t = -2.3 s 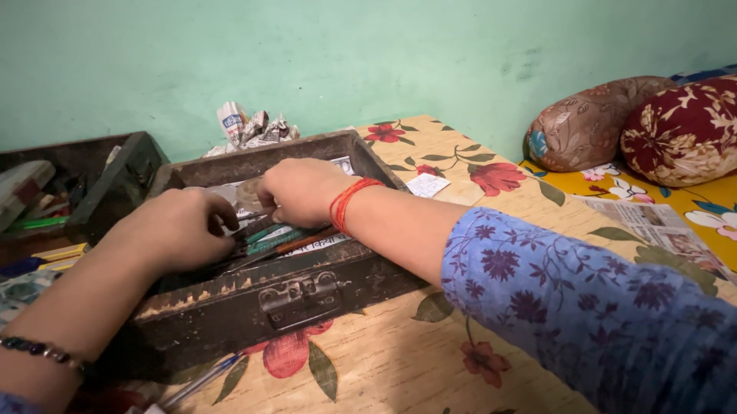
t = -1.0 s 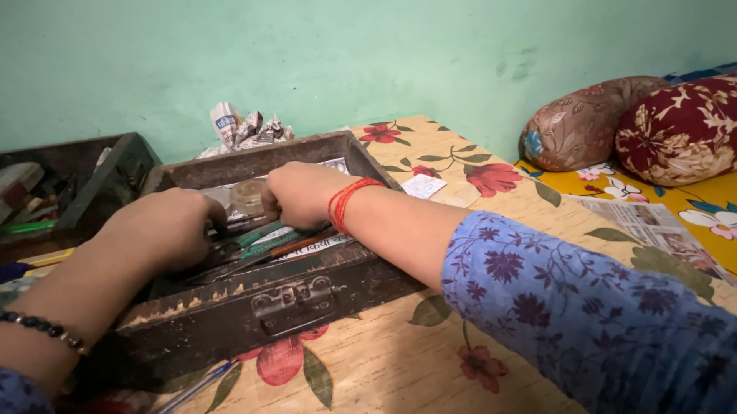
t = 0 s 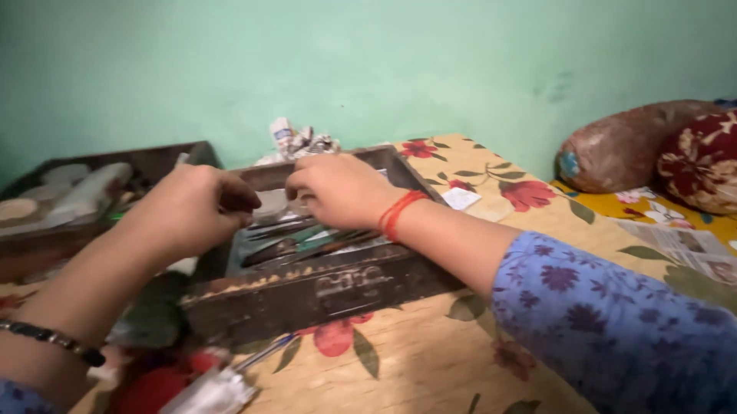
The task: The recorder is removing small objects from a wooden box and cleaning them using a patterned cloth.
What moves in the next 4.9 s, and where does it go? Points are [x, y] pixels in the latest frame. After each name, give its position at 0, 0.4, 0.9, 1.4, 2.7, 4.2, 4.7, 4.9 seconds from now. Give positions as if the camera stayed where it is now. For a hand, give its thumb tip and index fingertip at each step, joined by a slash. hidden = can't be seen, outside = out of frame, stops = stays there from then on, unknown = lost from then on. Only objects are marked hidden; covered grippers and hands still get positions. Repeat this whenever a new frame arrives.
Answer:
blue and white patterned cloth: [155, 310] [155, 310] [94, 356] [103, 295] [99, 311] [133, 231] [139, 197] [143, 169]
iron rod with looped end: hidden hidden outside hidden [22, 403] outside [21, 282] outside
red toothbrush: hidden [161, 393] [161, 393] [161, 393] [161, 393] [166, 327] [144, 330] [144, 330]
left hand: [247, 220]/[251, 204] [154, 260]/[157, 242] [54, 331]/[49, 271] [4, 369]/outside [71, 407]/[57, 380] outside [15, 276]/[38, 267] [18, 209]/[48, 213]
right hand: [307, 202]/[296, 198] [172, 253]/[160, 240] outside/[9, 307] [80, 312]/[63, 273] [108, 373]/[57, 366] [113, 308]/[86, 272] [122, 204]/[95, 177] [125, 170]/[126, 94]

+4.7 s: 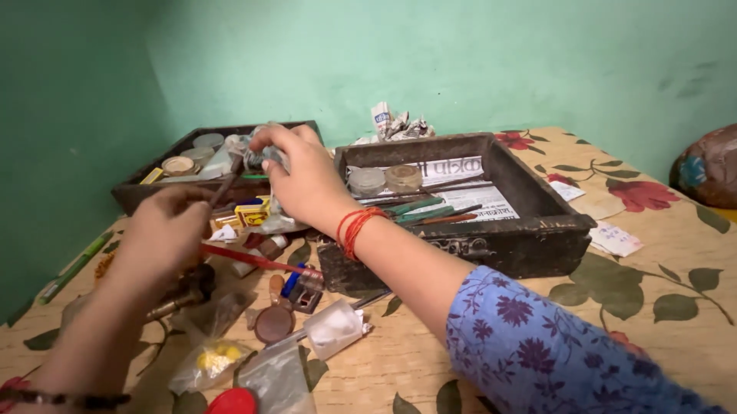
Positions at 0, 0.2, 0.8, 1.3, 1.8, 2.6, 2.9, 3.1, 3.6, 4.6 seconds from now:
blue and white patterned cloth: [265, 161] [272, 138] [271, 161] [263, 195] [259, 194] [311, 148] [309, 165] [309, 160] [320, 156] [328, 153]
iron rod with looped end: [211, 207] [191, 201] [234, 178] [224, 152] [191, 159] [222, 126] [300, 138] [310, 135] [296, 157] [280, 160]
left hand: [203, 204]/[211, 201] [207, 161]/[220, 166] [218, 151]/[228, 143] [215, 157]/[221, 146] [183, 162]/[190, 149] [223, 134]/[241, 141] [285, 151]/[282, 157] [281, 158]/[278, 171] [283, 176]/[284, 178] [273, 170]/[267, 161]
right hand: [267, 164]/[254, 143] [274, 140]/[282, 86] [260, 130]/[258, 111] [244, 194]/[233, 172] [247, 216]/[238, 184] [309, 124]/[307, 115] [295, 131]/[320, 117] [303, 135]/[335, 114] [316, 132]/[346, 114] [327, 120]/[339, 117]

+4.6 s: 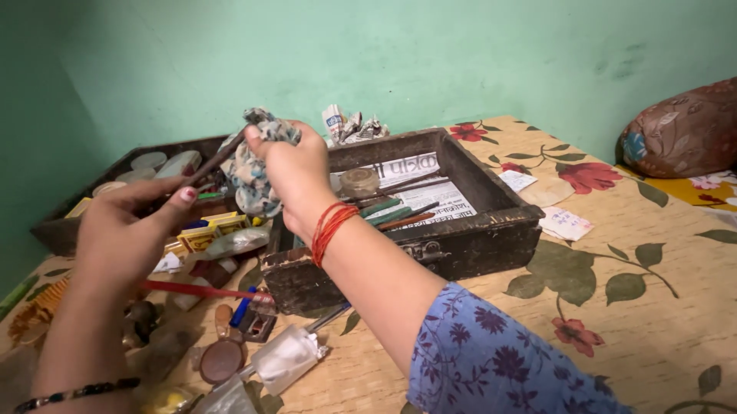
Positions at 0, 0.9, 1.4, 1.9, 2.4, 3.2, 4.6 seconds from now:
blue and white patterned cloth: [253, 167] [259, 169] [268, 166] [230, 191] [238, 174] [255, 171] [223, 181]
iron rod with looped end: [190, 182] [196, 184] [190, 182] [197, 180] [196, 197] [241, 182] [224, 121]
left hand: [189, 193]/[184, 182] [190, 200]/[188, 185] [181, 198]/[182, 187] [184, 189]/[199, 205] [189, 187]/[215, 214] [218, 189]/[231, 210] [225, 211]/[236, 212]
right hand: [246, 130]/[262, 125] [249, 130]/[262, 123] [290, 96]/[289, 126] [220, 123]/[219, 133] [247, 108]/[231, 118] [274, 106]/[269, 120] [215, 161]/[230, 134]

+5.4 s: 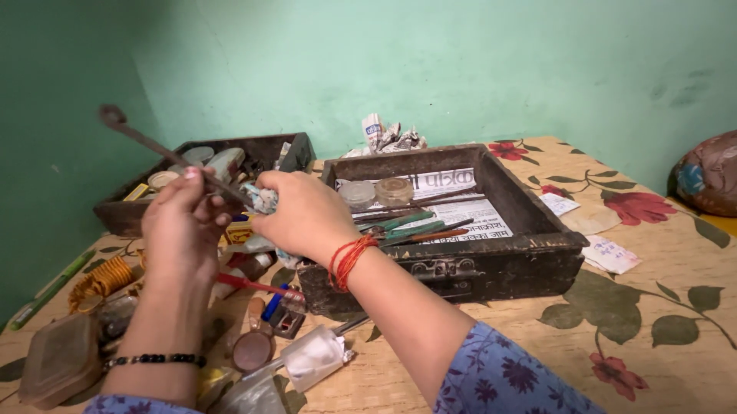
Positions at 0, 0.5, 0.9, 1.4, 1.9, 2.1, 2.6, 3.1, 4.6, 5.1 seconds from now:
blue and white patterned cloth: [264, 202] [255, 200] [258, 212] [266, 242] [310, 219] stops
iron rod with looped end: [190, 168] [202, 174] [168, 186] [219, 170] [277, 141] [309, 132] [357, 156] [391, 151] [396, 212] [399, 213]
left hand: [193, 171]/[205, 173] [212, 174]/[219, 165] [147, 173]/[165, 162] [213, 163]/[234, 151] [286, 184]/[277, 151] [302, 180]/[294, 150] [333, 159]/[333, 157] [372, 153]/[367, 154] [361, 235]/[362, 220] [366, 229]/[373, 220]
right hand: [255, 223]/[261, 186] [227, 209]/[251, 184] [245, 150]/[261, 156] [251, 165]/[253, 186] [273, 158]/[283, 163] [299, 137]/[304, 147] [369, 144]/[379, 169] [425, 157]/[421, 146] [436, 215]/[425, 211] [441, 211]/[430, 208]

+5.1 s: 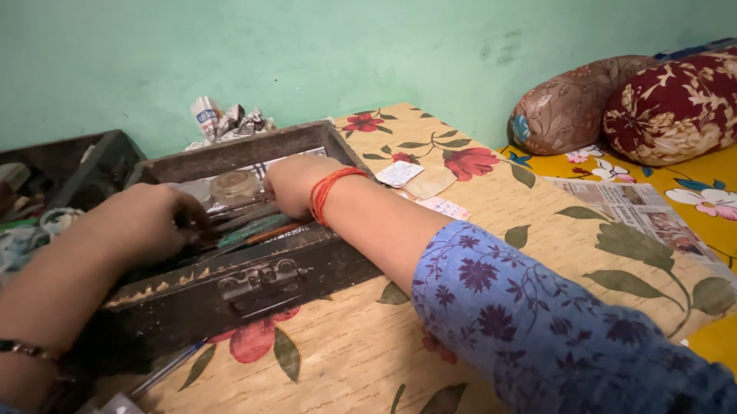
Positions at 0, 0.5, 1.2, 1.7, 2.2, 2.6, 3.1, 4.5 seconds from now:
iron rod with looped end: [236, 215] [238, 212] [236, 213] [233, 213] [237, 212] [237, 211] [244, 208] [267, 160]
left hand: [195, 242]/[206, 229] [199, 248]/[211, 234] [195, 249]/[204, 232] [195, 245]/[202, 227] [193, 249]/[206, 234] [194, 248]/[205, 233] [206, 239]/[209, 223] [234, 156]/[237, 139]
right hand: [283, 203]/[273, 202] [284, 209]/[275, 206] [287, 214]/[273, 209] [272, 205]/[262, 202] [286, 209]/[274, 210] [301, 210]/[277, 206] [297, 206]/[286, 206] [298, 179]/[299, 176]

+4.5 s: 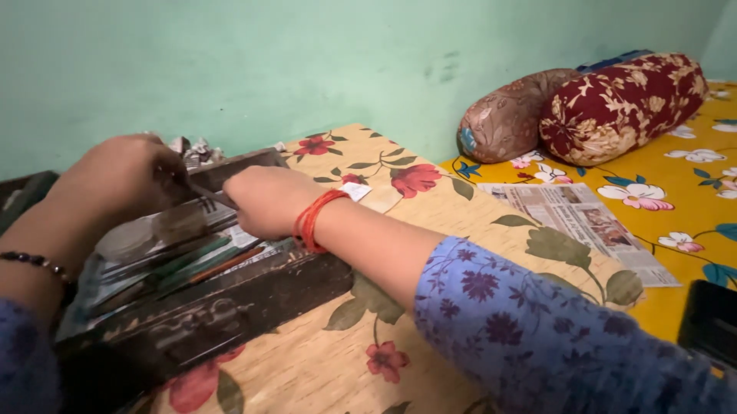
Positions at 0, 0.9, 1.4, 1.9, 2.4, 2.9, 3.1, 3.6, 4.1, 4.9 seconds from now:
iron rod with looped end: [213, 197] hidden hidden [217, 208] [210, 233] [207, 230] [206, 231] [196, 236] [170, 249] [170, 249]
left hand: [175, 195]/[178, 176] [252, 211]/[259, 202] [249, 222]/[252, 213] [192, 215]/[199, 206] [190, 257]/[181, 250] [183, 268]/[180, 258] [176, 269]/[177, 256] [161, 277]/[159, 265] [137, 292]/[134, 274] outside
right hand: [249, 215]/[251, 211] [267, 232]/[265, 224] [269, 221]/[263, 217] [246, 210]/[242, 203] [236, 233]/[242, 219] [260, 223]/[251, 221] [259, 235]/[251, 225] [247, 228]/[239, 230] [212, 241]/[217, 228] outside

